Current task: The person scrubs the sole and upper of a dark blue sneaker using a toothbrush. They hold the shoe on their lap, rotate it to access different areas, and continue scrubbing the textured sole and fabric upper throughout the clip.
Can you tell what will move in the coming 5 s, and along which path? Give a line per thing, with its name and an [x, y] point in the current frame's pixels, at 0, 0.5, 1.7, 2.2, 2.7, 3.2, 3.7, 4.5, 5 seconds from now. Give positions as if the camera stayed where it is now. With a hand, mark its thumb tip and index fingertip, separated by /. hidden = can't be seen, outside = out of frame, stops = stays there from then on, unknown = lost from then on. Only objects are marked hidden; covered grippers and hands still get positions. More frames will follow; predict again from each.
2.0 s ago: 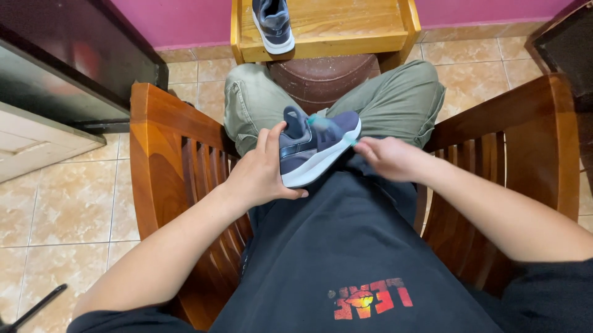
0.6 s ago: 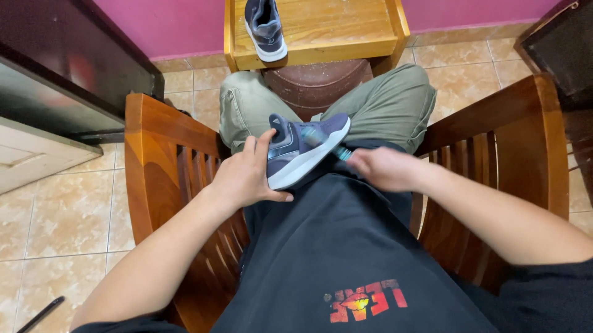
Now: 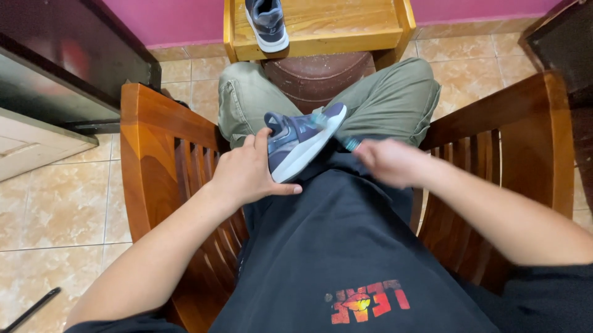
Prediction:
dark blue sneaker with white sole: [302, 142] [300, 141] [315, 146] [311, 142] [304, 143] [304, 143] [303, 144] [307, 146] [313, 137]
teal toothbrush: [341, 137] [338, 149] [329, 148] [316, 162] [354, 121] [323, 161] [354, 129] [335, 149] [327, 152]
left hand: [302, 194]/[267, 133] [299, 194]/[264, 132] [304, 196]/[286, 137] [307, 193]/[282, 134] [285, 198]/[271, 145] [282, 199]/[272, 147] [280, 199]/[269, 149] [284, 199]/[281, 140] [299, 184]/[285, 123]
right hand: [356, 151]/[365, 163] [359, 158]/[364, 169] [352, 162]/[345, 170] [340, 172]/[347, 181] [368, 133]/[376, 144] [344, 171]/[348, 179] [370, 141]/[378, 154] [360, 158]/[359, 170] [346, 163]/[353, 173]

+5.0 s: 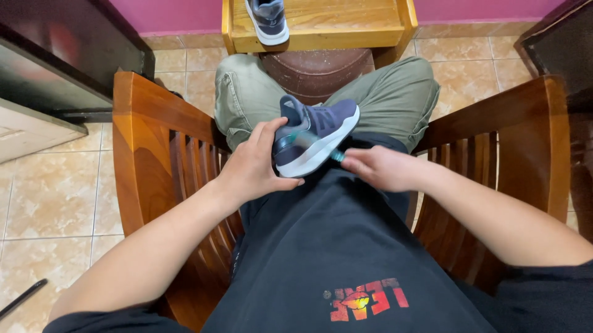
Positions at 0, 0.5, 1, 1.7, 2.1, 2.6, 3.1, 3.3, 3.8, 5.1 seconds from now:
dark blue sneaker with white sole: [313, 135] [297, 149] [305, 145] [300, 132] [300, 131] [286, 120] [294, 122] [288, 112] [291, 115] [300, 125]
teal toothbrush: [326, 151] [333, 134] [331, 131] [342, 106] [362, 97] [323, 134] [340, 121] [338, 125] [337, 127] [344, 117]
left hand: [297, 183]/[285, 120] [298, 191]/[272, 114] [308, 186]/[289, 127] [289, 172]/[282, 122] [288, 157]/[272, 105] [289, 154]/[271, 104] [283, 147]/[268, 104] [279, 134]/[259, 92] [282, 135]/[268, 97] [279, 150]/[285, 122]
right hand: [345, 162]/[352, 173] [356, 148]/[361, 160] [351, 147]/[362, 160] [362, 129]/[363, 135] [376, 122]/[365, 128] [350, 145]/[342, 136] [355, 138]/[352, 129] [357, 134]/[354, 126] [358, 133]/[352, 124] [359, 133]/[362, 137]

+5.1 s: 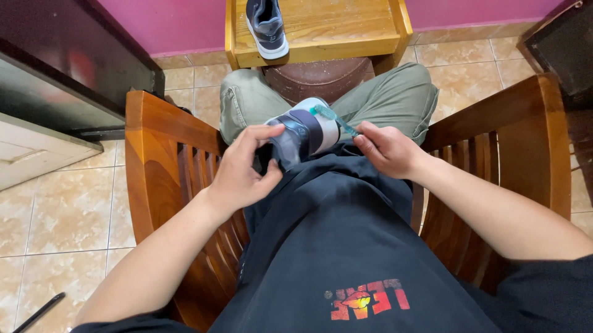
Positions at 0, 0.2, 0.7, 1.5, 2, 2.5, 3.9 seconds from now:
dark blue sneaker with white sole: [296, 132] [291, 145] [247, 123] [266, 147] [276, 165] [277, 161] [294, 148]
teal toothbrush: [341, 123] [335, 130] [343, 115] [331, 129] [326, 155] [323, 145] [323, 134]
left hand: [279, 157]/[282, 129] [273, 154]/[278, 142] [204, 114]/[196, 128] [288, 170]/[255, 103] [292, 200]/[282, 134] [293, 196]/[279, 124] [303, 179]/[261, 128]
right hand: [356, 138]/[360, 142] [353, 142]/[357, 146] [360, 131]/[356, 136] [351, 144]/[352, 146] [344, 161]/[346, 162] [339, 157]/[348, 165] [337, 157]/[349, 169]

